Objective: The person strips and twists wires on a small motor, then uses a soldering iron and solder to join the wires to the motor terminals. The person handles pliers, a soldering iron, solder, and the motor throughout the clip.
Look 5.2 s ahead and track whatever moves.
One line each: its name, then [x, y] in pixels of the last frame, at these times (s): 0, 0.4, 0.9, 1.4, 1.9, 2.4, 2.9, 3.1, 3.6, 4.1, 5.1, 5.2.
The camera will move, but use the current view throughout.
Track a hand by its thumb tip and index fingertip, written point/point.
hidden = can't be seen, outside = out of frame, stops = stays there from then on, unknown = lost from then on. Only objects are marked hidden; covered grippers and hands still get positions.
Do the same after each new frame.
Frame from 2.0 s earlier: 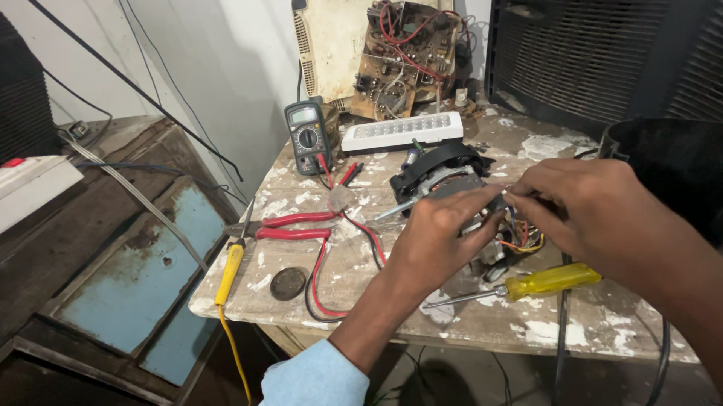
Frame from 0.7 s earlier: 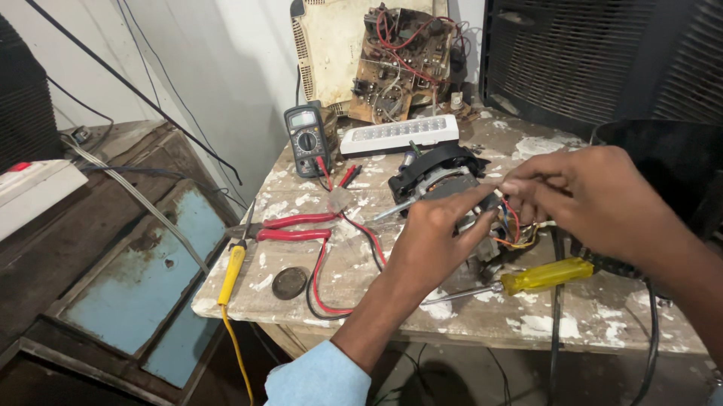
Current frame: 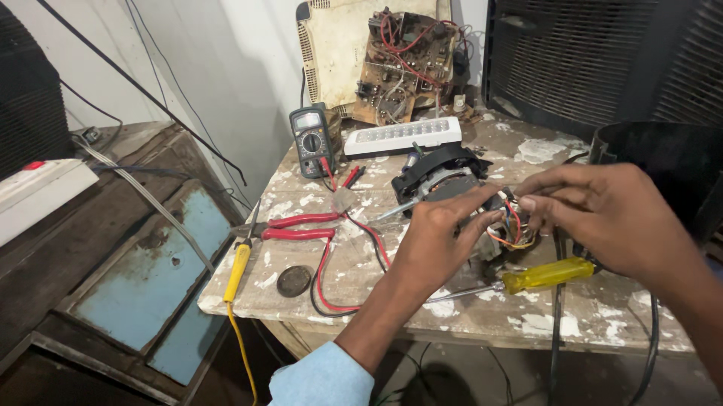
left hand: [498, 219]/[497, 185] [496, 216]/[494, 184] [493, 218]/[496, 188] [494, 221]/[499, 186] [499, 217]/[498, 186] [499, 220]/[501, 192] [498, 221]/[499, 190] [501, 219]/[502, 191] [506, 227]/[499, 182] [512, 284]/[502, 254] [470, 301]/[463, 284] [447, 301]/[440, 281]
right hand: [534, 208]/[528, 198] [508, 210]/[513, 189] [506, 217]/[514, 204] [513, 213]/[527, 204] [521, 213]/[518, 200] [516, 214]/[527, 205] [515, 211]/[522, 199] [515, 210]/[526, 200] [532, 214]/[538, 190] [559, 251]/[567, 226] [469, 292]/[470, 267] [442, 284]/[447, 261]

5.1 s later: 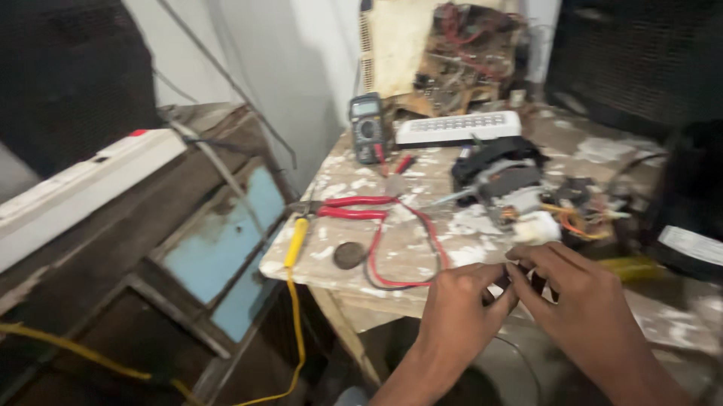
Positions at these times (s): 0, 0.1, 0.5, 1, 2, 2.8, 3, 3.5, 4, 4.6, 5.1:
spool of solder wire: hidden hidden [465, 153] [465, 153] [465, 153] [470, 162] [458, 143] [447, 120] [471, 173] [481, 279] [513, 276]
left hand: [515, 289]/[509, 272] [492, 286]/[486, 268] [457, 286]/[454, 267] [510, 247]/[508, 226] [478, 157]/[469, 179] [474, 169]/[459, 171] [459, 148]/[446, 154] [442, 127]/[442, 129] [447, 157]/[453, 151] [470, 249]/[471, 240] [527, 306]/[515, 250]
right hand: [515, 280]/[518, 257] [487, 271]/[494, 249] [460, 274]/[462, 256] [528, 249]/[529, 222] [542, 162]/[533, 152] [559, 144]/[556, 141] [547, 146]/[551, 136] [467, 161]/[463, 86] [464, 208]/[471, 136] [503, 266]/[495, 247] [530, 261]/[535, 245]

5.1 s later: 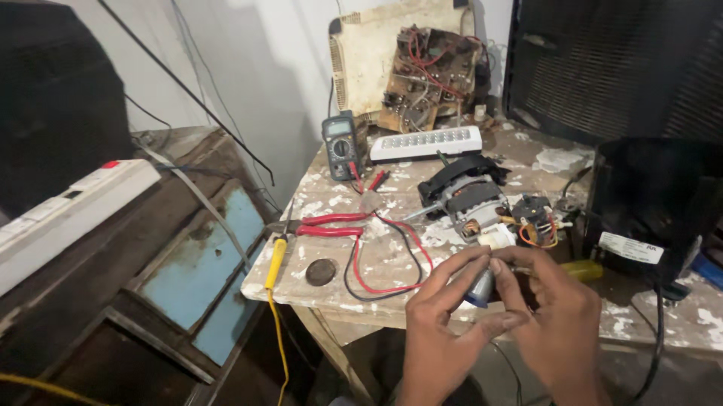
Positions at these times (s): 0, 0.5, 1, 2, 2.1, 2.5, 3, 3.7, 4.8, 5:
spool of solder wire: [481, 285] [483, 300] [489, 289] [526, 267] [521, 264] [520, 253] [520, 244] [526, 240] [478, 283] [477, 294]
black rotary switch with coloured wires: [532, 211] [532, 211] [532, 211] [532, 211] [532, 211] [532, 211] [532, 211] [527, 213] [498, 258] [497, 262]
left hand: [496, 313]/[482, 260] [499, 305]/[495, 285] [504, 298]/[483, 269] [564, 282]/[503, 235] [557, 280]/[499, 242] [543, 270]/[500, 230] [540, 260]/[505, 220] [538, 259]/[516, 213] [490, 293]/[464, 269] [497, 306]/[461, 275]
right hand: [497, 269]/[502, 254] [505, 287]/[496, 277] [538, 281]/[524, 277] [561, 243]/[555, 240] [557, 240]/[551, 238] [550, 233]/[546, 229] [549, 231]/[546, 226] [547, 238]/[541, 190] [503, 280]/[504, 260] [497, 277]/[492, 251]

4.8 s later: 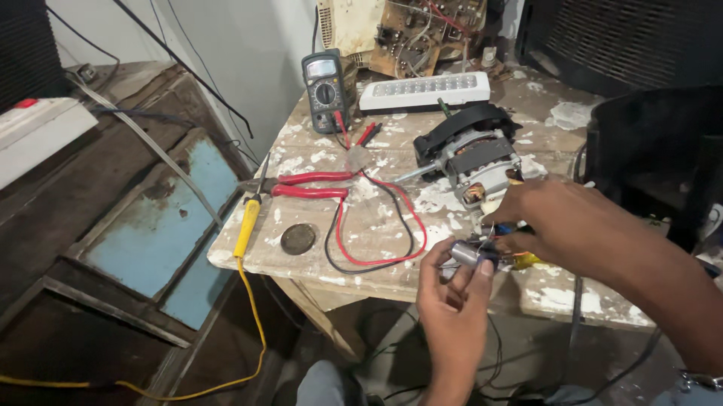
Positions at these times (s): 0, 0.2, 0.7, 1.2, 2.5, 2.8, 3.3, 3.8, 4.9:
yellow soldering iron: [251, 211] [251, 211] [251, 211] [251, 211] [251, 211] [251, 211] [292, 198] [267, 183] [584, 256]
spool of solder wire: [473, 256] [472, 270] [484, 269] [481, 262] [421, 283] [302, 289] [248, 303] [217, 292] [511, 235]
left hand: [486, 268]/[458, 240] [494, 283]/[456, 248] [502, 286]/[464, 249] [504, 275]/[463, 245] [443, 297]/[393, 265] [325, 295]/[282, 279] [269, 305]/[231, 294] [238, 301]/[194, 282] [506, 265]/[510, 200]
right hand: [501, 254]/[503, 232] [495, 251]/[491, 221] [511, 249]/[495, 208] [510, 248]/[504, 218] [446, 236]/[445, 213] [309, 220]/[293, 204] [288, 213]/[320, 202] [300, 213]/[321, 207] [678, 330]/[691, 304]

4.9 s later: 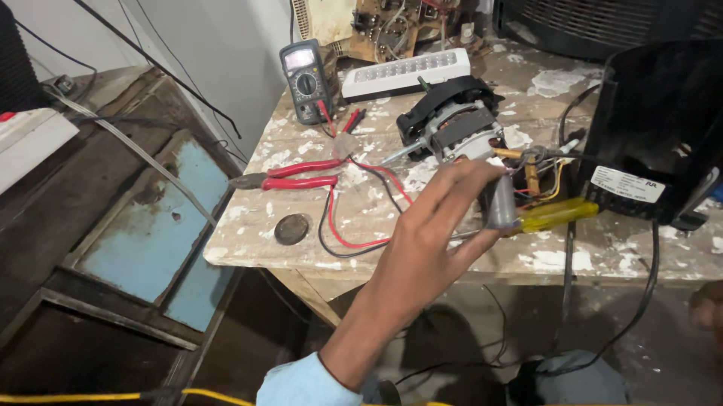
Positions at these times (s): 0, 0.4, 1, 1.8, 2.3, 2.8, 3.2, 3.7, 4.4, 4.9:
yellow soldering iron: [576, 219] [687, 234] [647, 273] [611, 309] [603, 306] [616, 304] [598, 320] [618, 327] [608, 343] [594, 362]
spool of solder wire: [500, 203] [480, 213] [484, 215] [460, 203] [450, 204] [480, 218] [470, 220] [484, 227] [474, 231] [464, 230]
left hand: [498, 234]/[496, 168] [482, 242]/[474, 184] [485, 240]/[470, 188] [457, 225]/[460, 175] [446, 220]/[447, 176] [476, 235]/[467, 172] [466, 237]/[464, 174] [481, 246]/[476, 189] [475, 252]/[464, 200] [466, 245]/[455, 199]
right hand: [674, 283]/[685, 257] [650, 286]/[649, 273] [638, 313]/[621, 313] [632, 354]/[631, 384] [635, 372]/[617, 370] [635, 356]/[627, 377] [611, 364]/[615, 395] [610, 380]/[620, 405] [607, 392]/outside outside

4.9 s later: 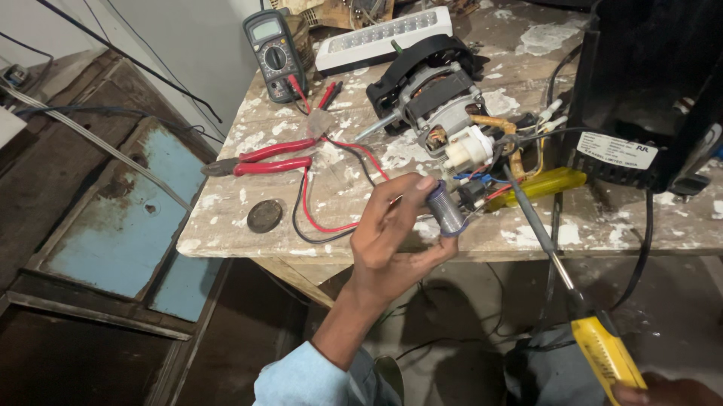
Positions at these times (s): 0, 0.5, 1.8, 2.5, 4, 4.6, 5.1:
yellow soldering iron: [592, 333] [578, 357] [581, 351] [561, 335] [544, 329] [536, 326] [538, 323]
spool of solder wire: [445, 210] [442, 211] [434, 197] [429, 194] [446, 178] stops
left hand: [449, 225]/[432, 178] [447, 225]/[417, 169] [437, 213]/[403, 149] [433, 213]/[410, 144] [440, 213]/[452, 113] stops
right hand: [604, 379]/[620, 392] [599, 386]/[616, 395] [586, 390]/[601, 388] [580, 392]/[596, 383] [560, 368]/[578, 381] [558, 403]/[537, 360] [557, 357]/[569, 390]

